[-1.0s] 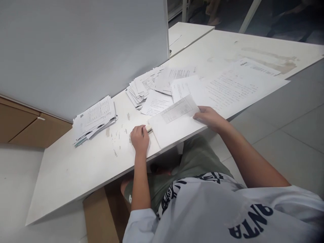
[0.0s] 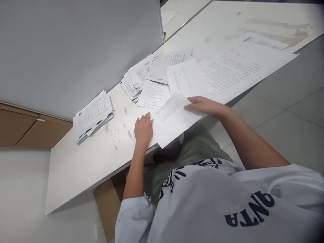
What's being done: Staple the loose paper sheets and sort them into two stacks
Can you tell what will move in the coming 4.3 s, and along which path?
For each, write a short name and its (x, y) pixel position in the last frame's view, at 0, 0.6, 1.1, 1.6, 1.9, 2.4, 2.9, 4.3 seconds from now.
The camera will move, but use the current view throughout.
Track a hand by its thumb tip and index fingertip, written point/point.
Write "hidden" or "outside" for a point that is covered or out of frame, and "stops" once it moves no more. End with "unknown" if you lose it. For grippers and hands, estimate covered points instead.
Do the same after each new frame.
cream stapler: hidden (150, 123) (150, 123) (149, 121) (149, 120) (149, 123) (149, 123) (144, 127)
small paper set with faint print: (173, 117) (167, 38) (71, 120) (90, 114) stops
large printed sheets: (225, 71) (225, 71) (225, 71) (225, 71) (225, 71) (233, 70) (239, 73) (241, 102)
right hand: (184, 109)/(182, 109) (177, 45)/(167, 53) (75, 109)/(89, 112) (101, 122)/(101, 111) (138, 110)/(136, 94) (212, 86)/(217, 74) (217, 108)/(212, 101) (195, 147)/(189, 141)

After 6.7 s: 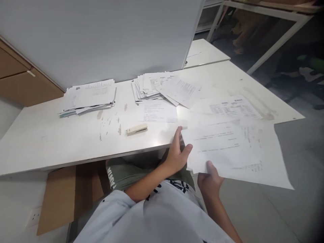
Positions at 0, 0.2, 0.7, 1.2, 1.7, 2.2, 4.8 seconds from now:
cream stapler: (137, 129) (137, 129) (137, 129) (137, 129) (141, 129) (151, 135) (160, 141)
large printed sheets: (233, 148) (206, 143) (195, 144) (194, 145) (180, 132) (183, 144) (206, 154)
small sheet with paragraphs of text: (158, 112) (158, 112) (158, 112) (158, 112) (158, 112) (158, 112) (107, 130)
left hand: (191, 144)/(185, 127) (182, 146)/(180, 143) (167, 145)/(170, 148) (158, 141)/(160, 149) (142, 132)/(143, 126) (151, 139)/(153, 129) (95, 151)/(99, 147)
right hand: (206, 161)/(208, 155) (191, 162)/(191, 155) (182, 164)/(181, 156) (169, 161)/(169, 151) (160, 146)/(161, 138) (157, 156)/(160, 148) (180, 156)/(179, 151)

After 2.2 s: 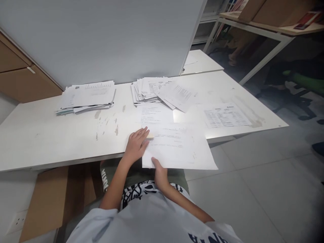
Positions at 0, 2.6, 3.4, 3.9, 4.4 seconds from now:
cream stapler: (148, 136) (156, 141) (156, 141) (156, 141) hidden
large printed sheets: (178, 145) (200, 155) (209, 154) (206, 154) (162, 161)
small sheet with paragraphs of text: (156, 116) (104, 130) (115, 139) (118, 134) (116, 131)
left hand: (148, 140)/(150, 131) (91, 150)/(95, 145) (98, 135)/(102, 127) (119, 139)/(115, 129) (143, 150)/(145, 147)
right hand: (153, 157)/(156, 150) (175, 158)/(175, 153) (185, 158)/(185, 151) (184, 157)/(183, 151) unknown

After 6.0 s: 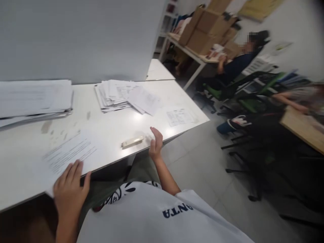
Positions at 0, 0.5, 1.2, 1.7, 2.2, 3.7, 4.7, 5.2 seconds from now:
small sheet with paragraphs of text: (68, 157) (78, 157) (86, 156) (87, 157) (89, 168) (89, 168) hidden hidden
small sheet with handwritten note: hidden hidden hidden hidden hidden (103, 146) (94, 158) (96, 154)
printed form with tables: (180, 117) (180, 118) (177, 115) (176, 118) (179, 124) (182, 127) (169, 127) (169, 127)
left hand: (90, 171)/(84, 158) (90, 170)/(89, 159) (98, 171)/(98, 158) (98, 173)/(99, 160) (137, 192)/(133, 168) (86, 168)/(80, 159) (91, 179)/(97, 166) (100, 172)/(105, 156)
right hand: (152, 137)/(151, 126) (175, 126)/(176, 124) (177, 122)/(174, 120) (167, 124)/(171, 119) (169, 151)/(169, 140) (179, 145)/(188, 134) (152, 144)/(153, 133) (136, 148)/(139, 146)

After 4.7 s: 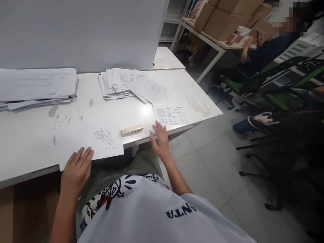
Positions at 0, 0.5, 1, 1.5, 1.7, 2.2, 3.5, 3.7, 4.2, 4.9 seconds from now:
cream stapler: (133, 130) (132, 131) (128, 135) (128, 134) (127, 135) (127, 134) (126, 138) (126, 138) (124, 134) (102, 136)
small sheet with handwritten note: (92, 144) (96, 139) (96, 143) (100, 143) (99, 143) (107, 139) (36, 89) (39, 91) (37, 91) (31, 89)
left hand: (89, 163)/(94, 152) (97, 158)/(103, 144) (93, 163)/(102, 148) (99, 163)/(112, 147) (98, 161)/(110, 149) (109, 157)/(117, 145) (32, 99)/(31, 92) (30, 99)/(34, 97) unknown
right hand: (151, 134)/(152, 124) (133, 137)/(137, 136) (133, 139)/(129, 135) (135, 139)/(128, 133) (135, 140)/(128, 133) (138, 138)/(128, 132) (131, 141)/(128, 132) (131, 142)/(128, 133) (128, 139)/(125, 130) (145, 107)/(151, 99)

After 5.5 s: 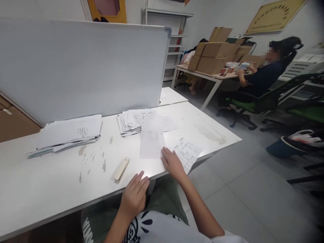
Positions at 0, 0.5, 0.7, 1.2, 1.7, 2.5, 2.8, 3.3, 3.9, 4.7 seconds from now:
cream stapler: (122, 169) (122, 169) (122, 169) (122, 169) (122, 169) (122, 169) (122, 169) (122, 169) (122, 169) (130, 170)
printed form with tables: (187, 153) (183, 163) (182, 163) (180, 170) (171, 155) (169, 179) (162, 170) (158, 154) (130, 211) (111, 221)
small sheet with printed list: (152, 140) (156, 150) (156, 151) (154, 152) (153, 166) (151, 169) hidden hidden hidden hidden
left hand: (140, 188)/(151, 177) (154, 174)/(157, 165) (157, 176)/(157, 162) (155, 175)/(158, 165) (150, 178)/(155, 165) (144, 191)/(139, 181) (142, 209)/(136, 180) (139, 164)/(142, 156) (116, 231)/(116, 222) (94, 239)/(91, 233)
right hand: (162, 156)/(160, 150) (159, 171)/(153, 160) (161, 164)/(153, 159) (188, 173)/(187, 171) (175, 156)/(177, 149) (175, 178)/(172, 171) (167, 169)/(168, 159) (170, 150)/(168, 141) (150, 197)/(142, 182) (137, 173)/(127, 168)

